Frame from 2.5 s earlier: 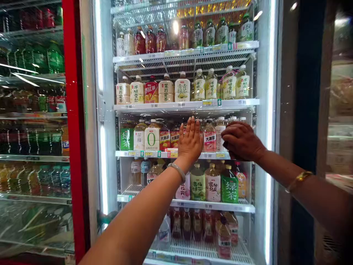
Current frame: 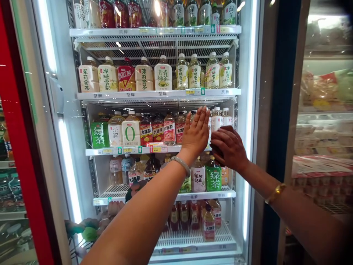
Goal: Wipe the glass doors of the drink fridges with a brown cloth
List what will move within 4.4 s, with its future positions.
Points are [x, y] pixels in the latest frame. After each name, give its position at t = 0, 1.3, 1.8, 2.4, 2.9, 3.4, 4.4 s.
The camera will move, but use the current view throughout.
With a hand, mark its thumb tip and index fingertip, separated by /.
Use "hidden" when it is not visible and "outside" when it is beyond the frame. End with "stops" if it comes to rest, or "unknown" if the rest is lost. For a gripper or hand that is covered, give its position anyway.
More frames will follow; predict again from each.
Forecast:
brown cloth: [220, 149] [217, 164] [192, 181] [190, 183] [183, 179] [174, 180] [176, 184]
left hand: [206, 128]/[211, 110] [194, 155]/[197, 139] [166, 182]/[168, 166] [163, 189]/[165, 174] [160, 188]/[159, 173] [182, 200]/[175, 180] [177, 193]/[178, 180]
right hand: [214, 149]/[210, 141] [211, 163]/[210, 154] [187, 181]/[189, 172] [185, 181]/[190, 172] [179, 182]/[183, 174] [182, 189]/[172, 174] [186, 181]/[184, 169]

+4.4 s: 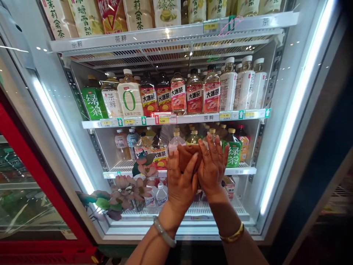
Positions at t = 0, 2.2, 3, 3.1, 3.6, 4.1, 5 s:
brown cloth: [189, 157] [173, 140] [200, 165] [193, 158] [186, 152] [192, 153] [208, 165]
left hand: [191, 168]/[193, 152] [169, 157]/[162, 147] [194, 172]/[205, 161] [190, 169]/[200, 156] [190, 164]/[195, 149] [197, 167]/[203, 150] [204, 176]/[216, 166]
right hand: [202, 154]/[199, 139] [203, 159]/[202, 141] [215, 152]/[210, 140] [215, 152]/[211, 140] [215, 151]/[210, 139] [217, 153]/[214, 137] [218, 152]/[215, 137]

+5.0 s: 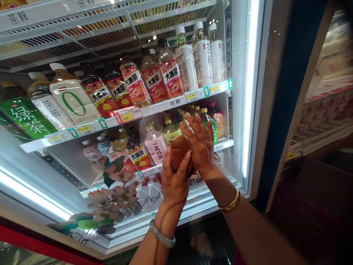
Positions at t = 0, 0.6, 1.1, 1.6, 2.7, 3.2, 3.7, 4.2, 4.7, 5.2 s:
brown cloth: [181, 153] [162, 144] [187, 147] [187, 149] [180, 137] [195, 138] [200, 132] [212, 125] [213, 122] [219, 122]
left hand: [182, 165]/[186, 152] [175, 155]/[167, 137] [189, 161]/[195, 143] [187, 163]/[193, 147] [188, 156]/[188, 135] [199, 156]/[202, 138] [199, 152]/[206, 131] [215, 146]/[219, 125] [215, 142]/[222, 122] [216, 144]/[225, 121]
right hand: [187, 137]/[180, 123] [199, 133]/[191, 120] [197, 131]/[191, 118] [198, 132]/[192, 119] [216, 129]/[208, 115] [218, 128]/[212, 114] [222, 124]/[212, 109] [225, 124]/[217, 111] [230, 123]/[220, 111] [247, 119]/[239, 107]

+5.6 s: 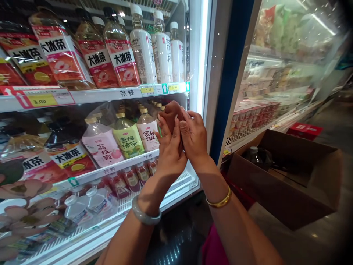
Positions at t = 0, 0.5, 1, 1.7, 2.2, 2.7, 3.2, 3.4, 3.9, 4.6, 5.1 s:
brown cloth: [173, 115] [185, 125] [172, 133] [193, 127] [194, 127] [187, 130] [175, 131] [147, 138] [129, 142] [91, 174] [72, 188]
left hand: [181, 146]/[176, 119] [181, 149]/[174, 120] [167, 147]/[159, 123] [157, 153]/[148, 128] [149, 157]/[137, 133] [147, 158]/[135, 135] [136, 158]/[120, 137] [129, 161]/[111, 140] [110, 168]/[93, 146] [75, 184]/[53, 160] [61, 192]/[33, 171]
right hand: [181, 123]/[178, 108] [187, 134]/[193, 117] [175, 142]/[169, 130] [189, 136]/[192, 120] [190, 136]/[194, 120] [184, 139]/[185, 124] [175, 141]/[174, 125] [152, 150]/[146, 137] [135, 154]/[126, 141] [104, 177]/[86, 173] [86, 194]/[63, 194]

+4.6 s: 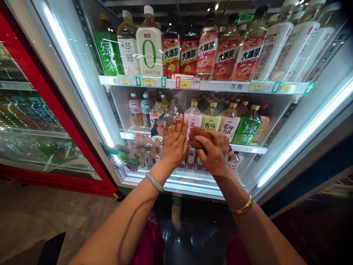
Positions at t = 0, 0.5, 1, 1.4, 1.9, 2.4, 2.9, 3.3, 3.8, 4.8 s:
brown cloth: [200, 137] [186, 141] [185, 142] [221, 123] [239, 123] [258, 129] [262, 134] [270, 136] [251, 143] [249, 147]
left hand: [184, 139]/[187, 119] [177, 140]/[178, 122] [176, 143]/[179, 126] [181, 145]/[181, 128] [196, 152]/[201, 136] [206, 149]/[211, 131] [216, 149]/[223, 131] [222, 150]/[229, 131] [228, 152]/[236, 133] [232, 155]/[241, 136]
right hand: [204, 143]/[199, 135] [189, 148]/[183, 141] [187, 149]/[182, 144] [216, 135]/[217, 122] [229, 138]/[233, 123] [247, 142]/[253, 127] [254, 146]/[258, 131] [260, 148]/[265, 133] [249, 153]/[251, 140] [247, 155]/[252, 144]

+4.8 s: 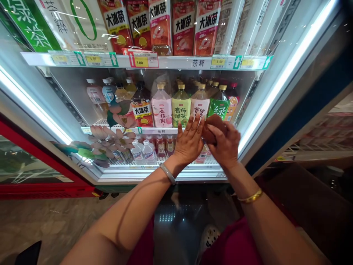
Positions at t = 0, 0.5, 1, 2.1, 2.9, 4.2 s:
brown cloth: [213, 129] [217, 135] [217, 137] [258, 134] [211, 135] [270, 129]
left hand: [200, 139]/[204, 118] [204, 144]/[208, 124] [204, 146]/[208, 127] [198, 148]/[204, 130] [202, 146]/[206, 128] [251, 138]/[258, 119]
right hand: [213, 137]/[214, 125] [215, 142]/[216, 131] [213, 145]/[214, 135] [241, 140]/[259, 129] [213, 145]/[209, 133] [269, 138]/[270, 123]

